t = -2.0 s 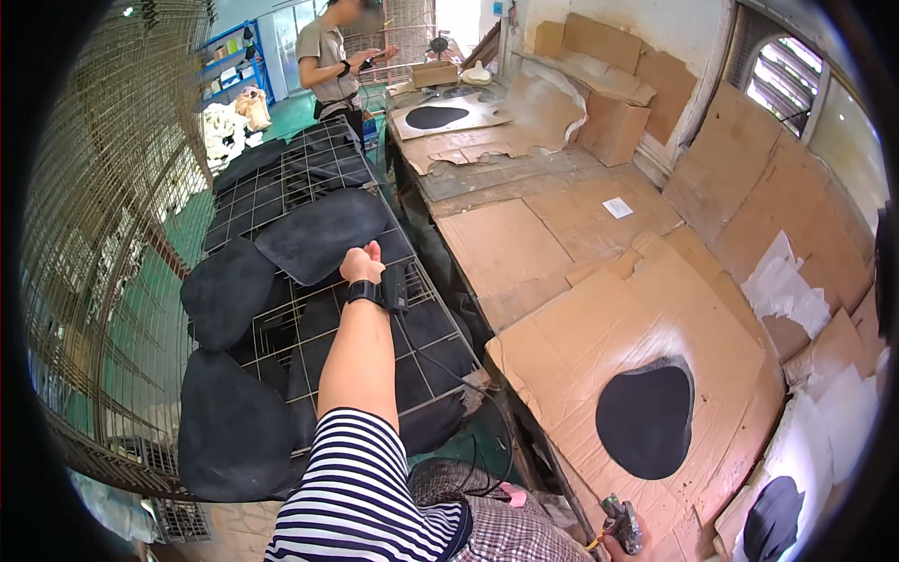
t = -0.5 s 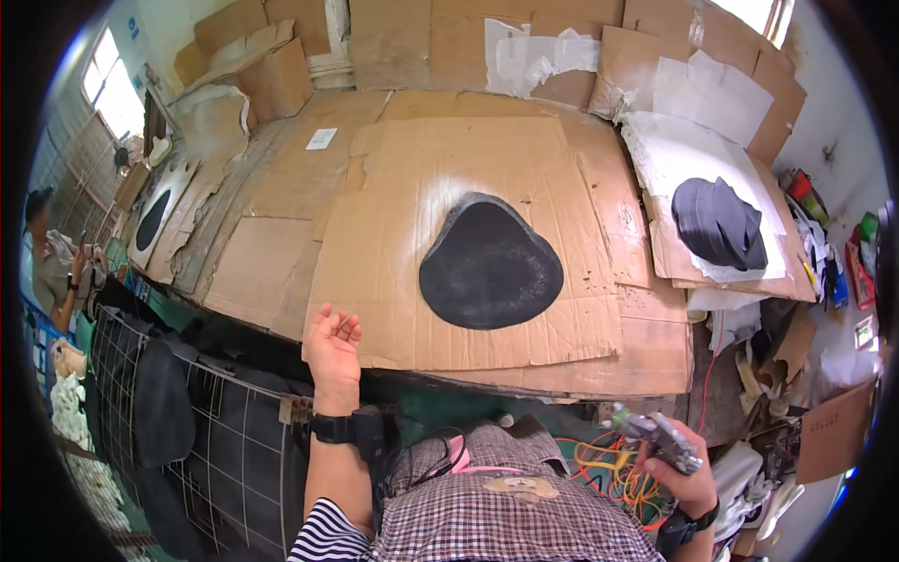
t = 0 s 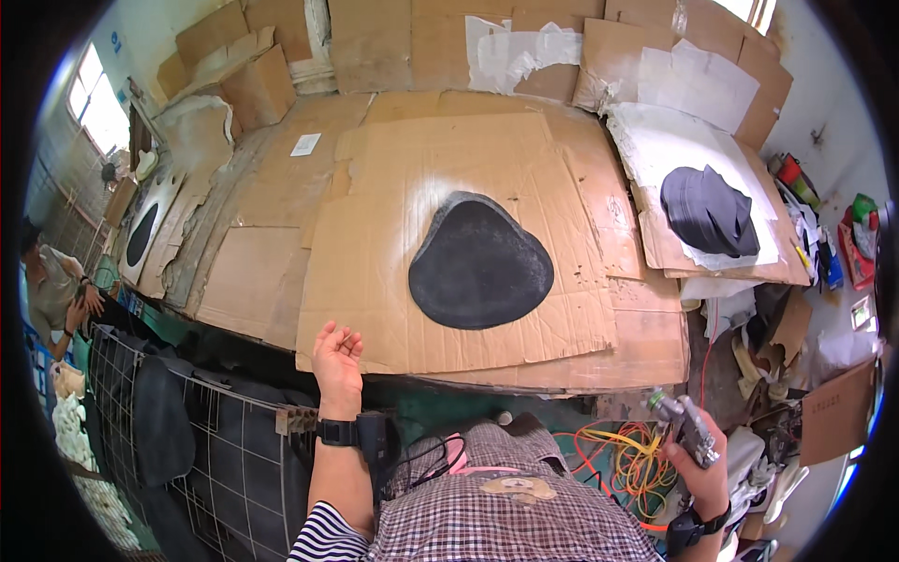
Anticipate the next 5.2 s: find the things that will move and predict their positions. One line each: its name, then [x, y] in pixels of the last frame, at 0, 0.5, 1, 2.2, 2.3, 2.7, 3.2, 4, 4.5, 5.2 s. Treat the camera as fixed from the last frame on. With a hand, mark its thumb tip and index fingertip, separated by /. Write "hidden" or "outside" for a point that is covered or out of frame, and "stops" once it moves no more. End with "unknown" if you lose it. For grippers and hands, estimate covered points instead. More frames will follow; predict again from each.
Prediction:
metal spray gun: [688, 426] [673, 386] [668, 418] [681, 396] [678, 399] [687, 396] [655, 389] [599, 306] stops
black pear-shaped leather piece: [480, 267] [480, 267] [480, 267] [481, 265] [480, 265] [482, 263] [498, 187] [363, 191] [334, 250] [299, 363]
black pear-shaped leather piece: hidden hidden hidden hidden hidden hidden [497, 233] [421, 270] [401, 274] [410, 303]
left hand: [337, 331]/[332, 322] [361, 337]/[357, 328] [393, 338]/[391, 332] [424, 306]/[424, 307] [423, 304]/[423, 303] [440, 296]/[432, 289] [458, 159]/[448, 150] [309, 168]/[324, 121] [260, 269]/[287, 184] [195, 373]/[205, 276]
right hand: [668, 445]/[678, 406] [654, 409]/[663, 374] [660, 441]/[661, 400] [674, 416]/[674, 379] [669, 420]/[669, 378] [679, 411]/[681, 376] [650, 410]/[649, 375] [552, 308]/[566, 267] [409, 309]/[412, 280] [427, 295]/[420, 289]

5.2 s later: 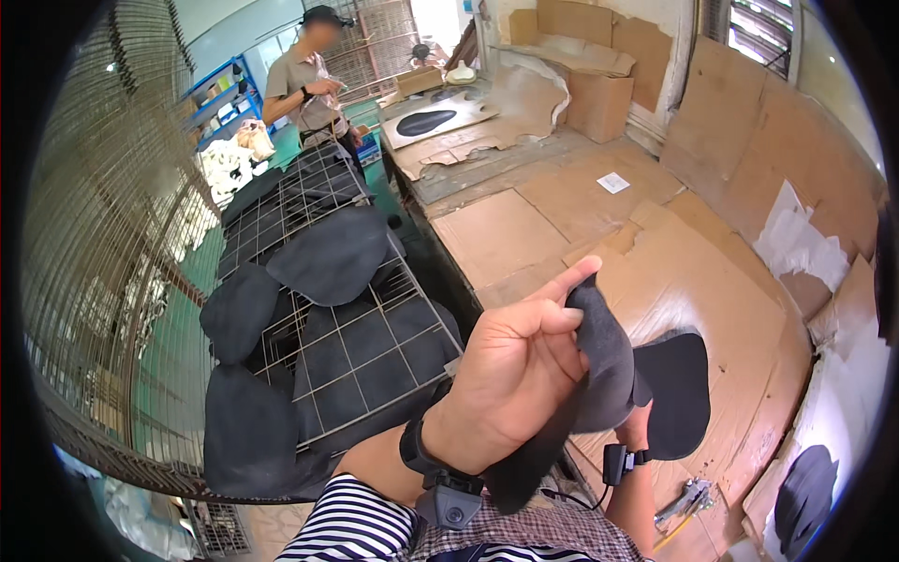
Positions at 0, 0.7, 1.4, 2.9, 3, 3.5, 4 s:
black pear-shaped leather piece: [597, 372] [537, 422] [347, 363] [353, 357] [350, 355] [350, 361] [361, 361]
black pear-shaped leather piece: [636, 386] [693, 455] [685, 451] hidden hidden hidden hidden
left hand: [546, 317]/[595, 261] [440, 333]/[471, 267] [335, 429]/[305, 422] [337, 415]/[317, 408] [341, 407]/[320, 396] [326, 436]/[313, 434] [325, 417]/[304, 408]
right hand: [623, 383]/[622, 375] [729, 466]/[731, 460] [741, 443]/[741, 436] [413, 308]/[412, 287] [411, 307]/[410, 284] [444, 299]/[441, 290] [448, 304]/[450, 303]

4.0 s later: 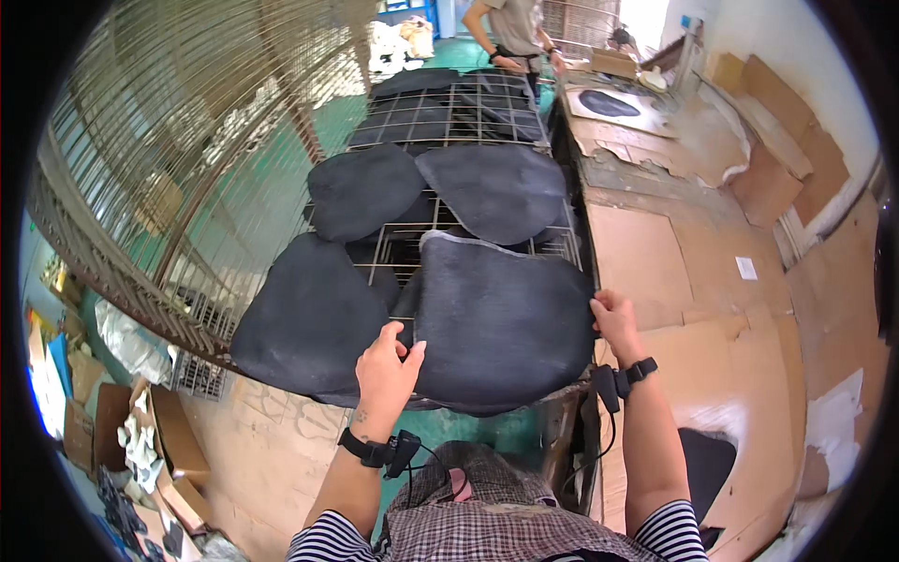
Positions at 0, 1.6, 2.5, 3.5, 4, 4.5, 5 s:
black pear-shaped leather piece: [499, 318] [525, 345] stops
black pear-shaped leather piece: hidden [661, 533] [725, 508] [685, 482] [669, 482] [668, 481] [673, 476]
left hand: [418, 350]/[400, 329] [659, 504]/[667, 494] [700, 461]/[690, 481] [688, 471]/[688, 462] [652, 460]/[653, 445] [637, 445]/[635, 433] [636, 451]/[632, 434]
right hand: [592, 301]/[593, 300] [691, 541]/[698, 537] [740, 527]/[744, 509] [659, 536]/[661, 533] [662, 539]/[661, 538] [662, 539]/[662, 538] [675, 528]/[680, 528]

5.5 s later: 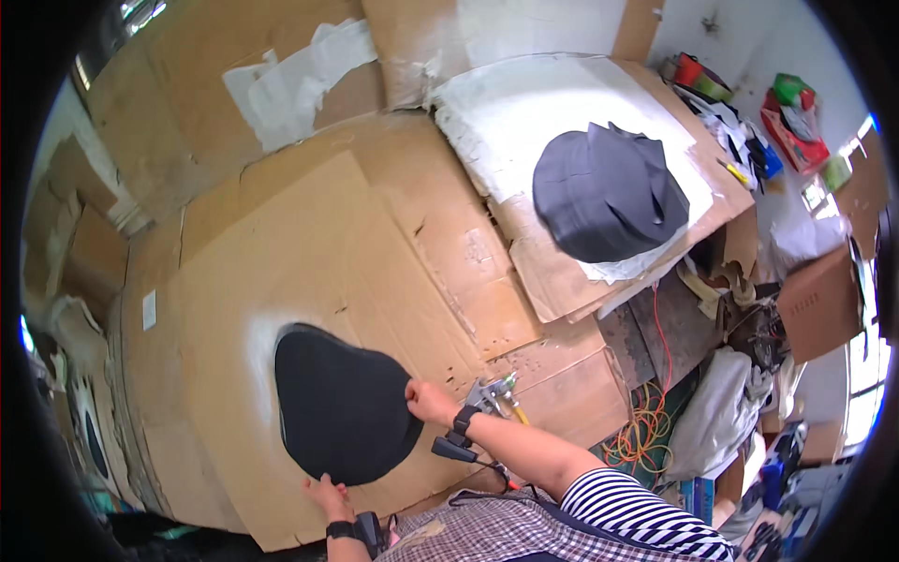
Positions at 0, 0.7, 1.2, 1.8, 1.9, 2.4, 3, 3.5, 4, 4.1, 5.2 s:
black pear-shaped leather piece: [344, 407] [295, 456] stops
bunch of black leather pieces: [621, 188] [624, 185] [633, 167] [434, 296] [368, 331] [362, 420] [355, 388] [378, 415] [381, 413] [382, 413] [391, 410]
left hand: [326, 477]/[309, 479] [313, 462]/[288, 456] [318, 447]/[293, 438] [502, 433]/[508, 404] [460, 420]/[459, 373] [402, 448]/[389, 435] [351, 464]/[333, 435] [380, 485]/[374, 475] [388, 479]/[384, 473] stops
right hand: [416, 397]/[412, 390] [620, 220]/[629, 195] [643, 190]/[639, 188] [451, 231]/[447, 223] [379, 268]/[376, 260] [431, 422]/[419, 419] [424, 388]/[416, 370] [440, 408]/[437, 402] [440, 374]/[446, 345] [436, 371]/[445, 354] [446, 363]/[456, 364]

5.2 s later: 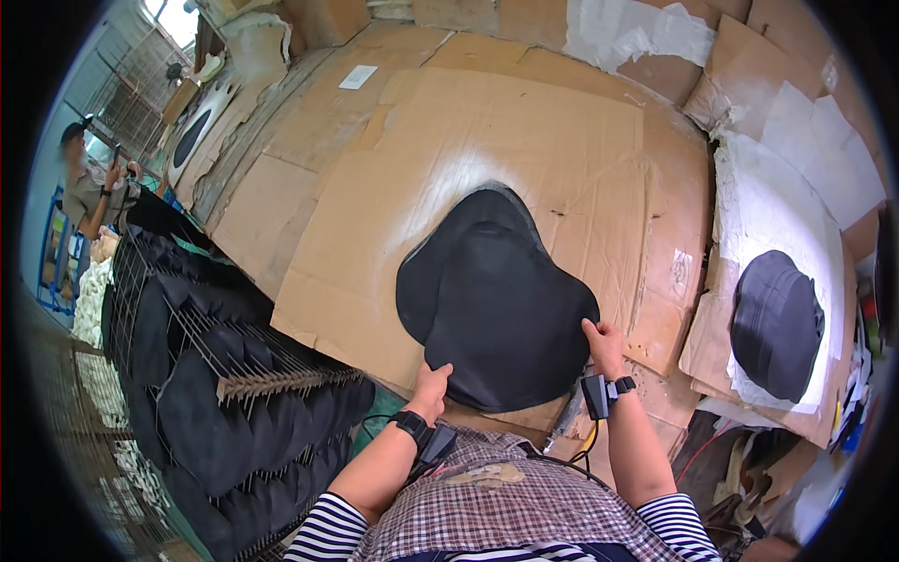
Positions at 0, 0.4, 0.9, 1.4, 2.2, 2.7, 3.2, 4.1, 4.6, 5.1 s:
bunch of black leather pieces: [506, 320] [506, 319] [487, 259] [481, 274] [483, 270] [488, 272] [485, 285] [548, 272] stops
bunch of black leather pieces: [777, 325] [777, 325] [777, 325] [777, 325] [777, 325] [777, 325] [777, 325] [798, 324] [684, 317] [706, 269]
left hand: [450, 362]/[444, 358] [448, 355]/[445, 343] [396, 273]/[395, 248] [405, 288]/[401, 284] [410, 296]/[406, 293] [408, 300]/[404, 298] [378, 295]/[383, 297] [487, 270]/[486, 258] [665, 364]/[694, 329] [722, 246]/[720, 238]
right hand: [586, 327]/[589, 335] [579, 326]/[584, 322] [575, 299]/[574, 311] [554, 303]/[560, 314] [540, 315]/[548, 315] [549, 311]/[559, 305] [687, 315]/[699, 305] [778, 352]/[784, 341] [697, 367]/[694, 350] [657, 378]/[645, 377]

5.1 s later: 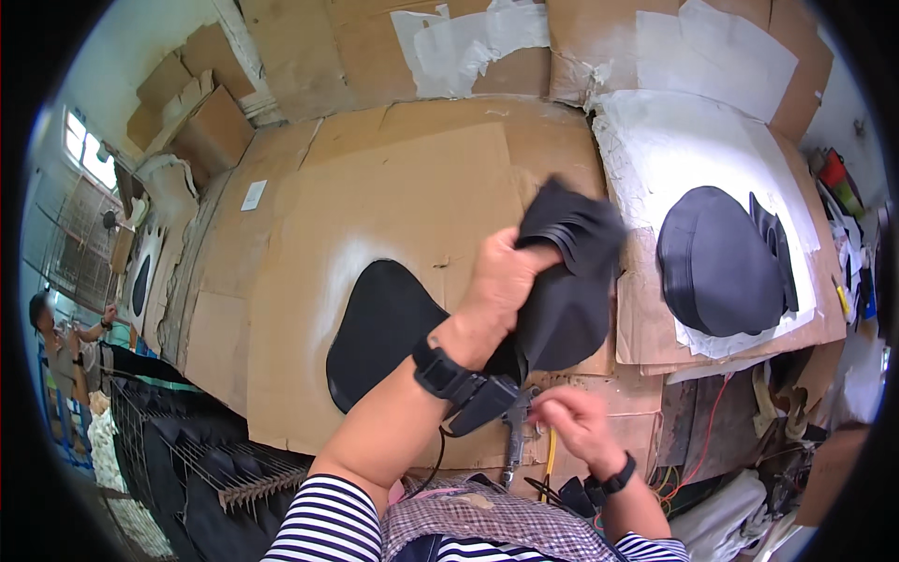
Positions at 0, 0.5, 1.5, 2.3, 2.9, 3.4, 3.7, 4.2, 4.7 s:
bunch of black leather pieces: [565, 274] [417, 330] [407, 360] [404, 353] stops
left hand: [563, 247]/[565, 236] [336, 287]/[354, 271] [359, 397]/[369, 395] [365, 397]/[369, 391] [351, 389]/[348, 390] [347, 394]/[353, 386] [328, 402]/[306, 388] [326, 373]/[319, 378] [403, 378]/[375, 352]
right hand: [554, 400]/[542, 402] [532, 341]/[501, 329] [475, 371]/[484, 363] [467, 349]/[478, 325] [466, 359]/[477, 334] [473, 348]/[481, 326] [507, 334]/[511, 318] [785, 313]/[792, 327] [782, 278]/[785, 283]

